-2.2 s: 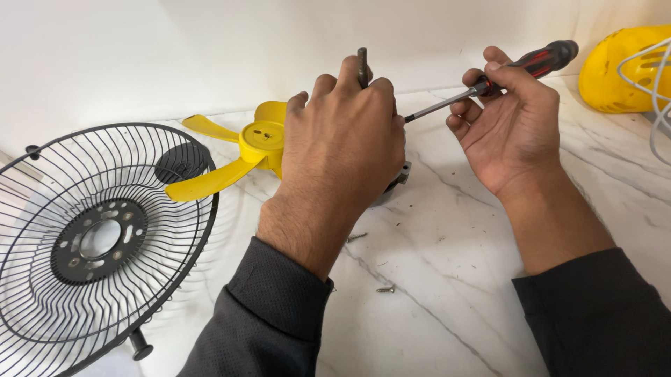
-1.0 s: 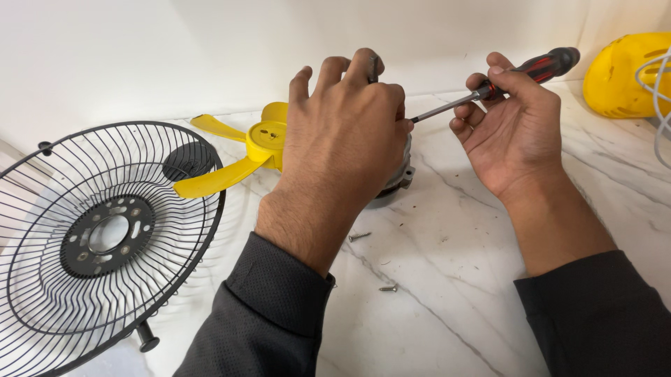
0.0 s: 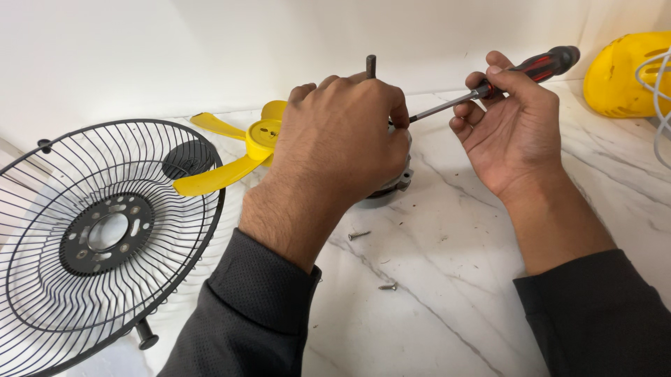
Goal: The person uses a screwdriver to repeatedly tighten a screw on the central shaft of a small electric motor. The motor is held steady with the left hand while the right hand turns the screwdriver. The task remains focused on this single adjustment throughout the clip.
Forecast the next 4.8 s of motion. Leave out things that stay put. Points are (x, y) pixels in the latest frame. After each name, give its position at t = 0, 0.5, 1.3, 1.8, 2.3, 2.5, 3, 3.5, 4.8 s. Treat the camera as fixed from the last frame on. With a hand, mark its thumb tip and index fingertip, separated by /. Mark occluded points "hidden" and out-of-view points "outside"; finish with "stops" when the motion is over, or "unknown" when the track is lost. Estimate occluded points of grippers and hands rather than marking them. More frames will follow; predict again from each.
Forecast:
red and black screwdriver: (488, 90) (486, 91) (484, 91) (481, 92) (481, 93) (481, 92) (479, 94) (480, 92) (438, 144)
silver electric motor with shaft: (379, 164) (380, 165) (379, 165) (380, 165) (380, 166) (380, 165) (380, 166) (380, 165) (394, 163)
left hand: (384, 133)/(388, 131) (394, 127)/(381, 124) (392, 127)/(380, 131) (407, 130)/(389, 116) (391, 137)/(391, 138) (397, 132)/(383, 130) (390, 144)/(387, 141) (395, 126)/(382, 129) (409, 132)/(415, 130)
right hand: (495, 73)/(491, 59) (491, 73)/(489, 59) (491, 73)/(487, 60) (486, 73)/(479, 60) (486, 73)/(478, 61) (486, 73)/(478, 61) (484, 73)/(475, 64) (484, 72)/(476, 62) (422, 119)/(420, 123)

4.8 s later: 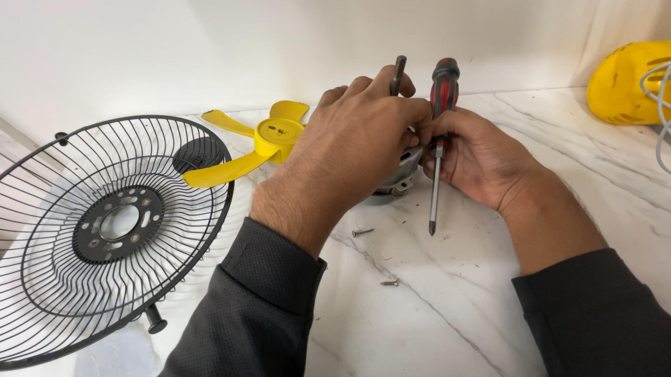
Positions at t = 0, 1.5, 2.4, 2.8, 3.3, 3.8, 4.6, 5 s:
red and black screwdriver: (439, 145) (445, 153) (436, 141) (442, 227) stops
silver electric motor with shaft: (396, 162) (402, 169) (383, 160) (385, 162) (379, 164) stops
left hand: (411, 133)/(417, 130) (424, 152)/(428, 136) (347, 134)/(348, 134) (350, 137)/(351, 135) (343, 137)/(335, 138) (353, 129)/(331, 128) (352, 132)/(337, 127) (340, 137)/(336, 136)
right hand: (424, 121)/(422, 124) (405, 105)/(403, 109) (416, 150)/(437, 118) (420, 110)/(432, 72) (354, 159)/(365, 127) (368, 142)/(367, 124) (371, 141)/(370, 125) (369, 138)/(366, 119)

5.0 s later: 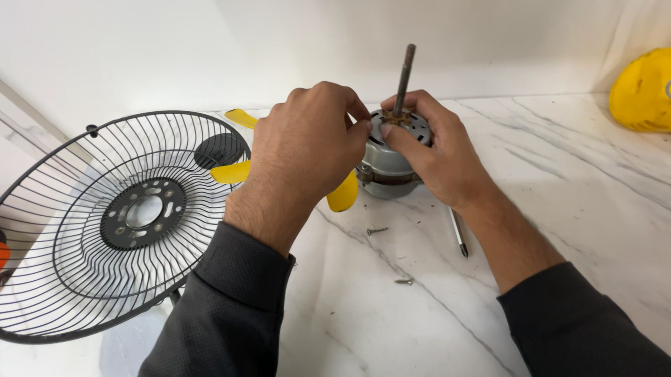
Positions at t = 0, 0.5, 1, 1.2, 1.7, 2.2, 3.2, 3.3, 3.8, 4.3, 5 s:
left hand: (357, 130)/(353, 129) (357, 127)/(342, 133) (349, 138)/(340, 145) (352, 137)/(345, 142) (352, 137)/(343, 142) (366, 129)/(352, 133) (351, 134)/(352, 137) (362, 132)/(342, 138) (361, 131)/(347, 134) (368, 126)/(352, 133) (367, 130)/(347, 130)

